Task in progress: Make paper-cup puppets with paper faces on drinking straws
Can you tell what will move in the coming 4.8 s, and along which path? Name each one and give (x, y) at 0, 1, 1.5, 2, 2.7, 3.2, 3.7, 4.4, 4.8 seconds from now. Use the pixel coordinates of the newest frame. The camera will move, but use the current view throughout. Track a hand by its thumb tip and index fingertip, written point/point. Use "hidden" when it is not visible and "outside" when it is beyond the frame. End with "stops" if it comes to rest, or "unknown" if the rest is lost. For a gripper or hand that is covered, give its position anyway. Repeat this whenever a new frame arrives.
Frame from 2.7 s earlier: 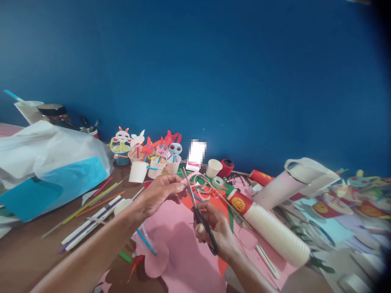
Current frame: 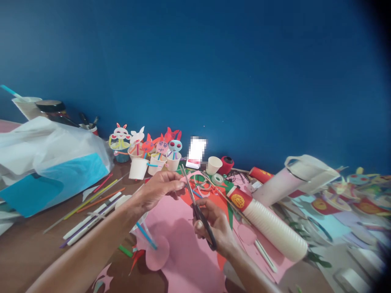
black-handled scissors: (196, 208) (195, 209) (195, 208) (194, 209) (194, 208) (194, 208) (193, 208) (194, 208) (206, 202)
small pink paper cutout: (183, 181) (183, 183) (184, 181) (182, 184) (181, 183) (181, 183) (179, 183) (179, 182) (179, 173)
left hand: (185, 184)/(183, 187) (183, 186)/(182, 188) (186, 183)/(184, 186) (184, 187)/(183, 189) (183, 186)/(181, 189) (183, 185)/(181, 189) (181, 186)/(179, 189) (180, 185)/(178, 188) (179, 173)/(181, 179)
right hand: (192, 224)/(193, 209) (192, 225)/(193, 209) (191, 222)/(193, 209) (192, 225)/(191, 210) (191, 221)/(191, 210) (190, 222)/(192, 210) (191, 224)/(192, 211) (190, 223)/(193, 210) (202, 208)/(201, 196)

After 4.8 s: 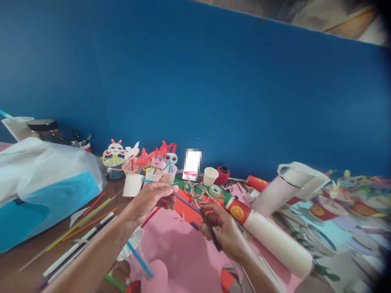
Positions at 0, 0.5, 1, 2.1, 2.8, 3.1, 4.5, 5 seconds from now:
black-handled scissors: (205, 218) (236, 255) (237, 252) (233, 241) stops
small pink paper cutout: (175, 189) (175, 185) (180, 177) (196, 192) (203, 192) (209, 189) (205, 198) hidden
left hand: (175, 189)/(178, 195) (176, 186)/(176, 190) (180, 176)/(181, 183) (192, 187)/(195, 194) (185, 180)/(185, 188) (153, 157)/(146, 174) unknown
right hand: (200, 225)/(200, 212) (250, 271)/(236, 253) (253, 270)/(245, 261) (200, 191)/(200, 195) (207, 189)/(206, 191) (214, 186)/(214, 188) (207, 200)/(207, 201) (197, 196)/(196, 199)

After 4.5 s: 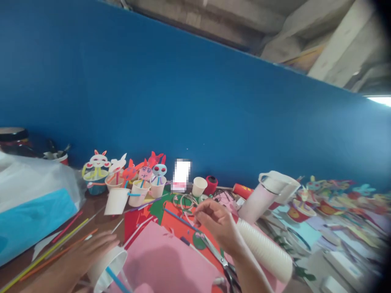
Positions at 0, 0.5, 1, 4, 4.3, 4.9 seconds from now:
small pink paper cutout: (194, 212) hidden hidden (199, 203) stops
paper-cup puppet with round pink face and blue straw: hidden hidden (163, 211) hidden (105, 242) (105, 242)
right hand: (196, 214)/(196, 215) (186, 211)/(185, 213) (175, 217)/(174, 219) (202, 201)/(201, 202) stops

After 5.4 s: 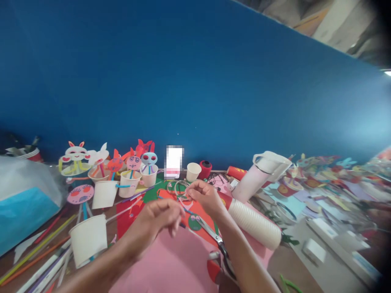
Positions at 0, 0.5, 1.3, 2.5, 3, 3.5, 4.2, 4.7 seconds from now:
small pink paper cutout: (186, 192) (176, 196) (157, 218) (176, 240) hidden hidden (172, 225) hidden
large pink paper sheet: (168, 260) (168, 260) (168, 260) (168, 260) (161, 248) (159, 246) (157, 244) (157, 243)
white marker with dark blue cap: hidden hidden hidden (172, 223) (179, 205) (172, 201) (176, 203) (176, 203)
white pen with blue band: (214, 256) (214, 256) (214, 256) (214, 256) (214, 256) (214, 256) outside outside
left hand: (166, 210)/(168, 214) (176, 198)/(179, 199) (157, 218)/(156, 225) (177, 240)/(174, 246) (173, 246)/(178, 248) unknown
right hand: (189, 190)/(189, 192) (180, 199)/(176, 200) (194, 184)/(191, 186) (191, 233)/(192, 235) (199, 211)/(197, 210) (183, 209)/(183, 205) outside/(196, 275) outside

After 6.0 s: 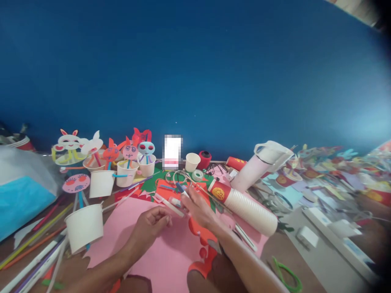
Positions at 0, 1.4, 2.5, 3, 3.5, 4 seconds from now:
small pink paper cutout: (170, 218) (160, 203) (160, 198) (159, 202) stops
white marker with dark blue cap: (169, 205) (170, 204) (188, 192) (185, 194) (183, 204) (178, 207)
white pen with blue band: (185, 194) (194, 194) hidden hidden hidden hidden
left hand: (170, 216)/(170, 221) (165, 208)/(164, 210) (161, 197)/(164, 198) (158, 200)/(161, 203) (158, 200)/(160, 200) (158, 204)/(161, 203)
right hand: (185, 194)/(183, 201) (179, 212)/(181, 204) (190, 182)/(176, 183) (175, 193)/(174, 189) (169, 203)/(168, 203) (167, 205)/(165, 207)

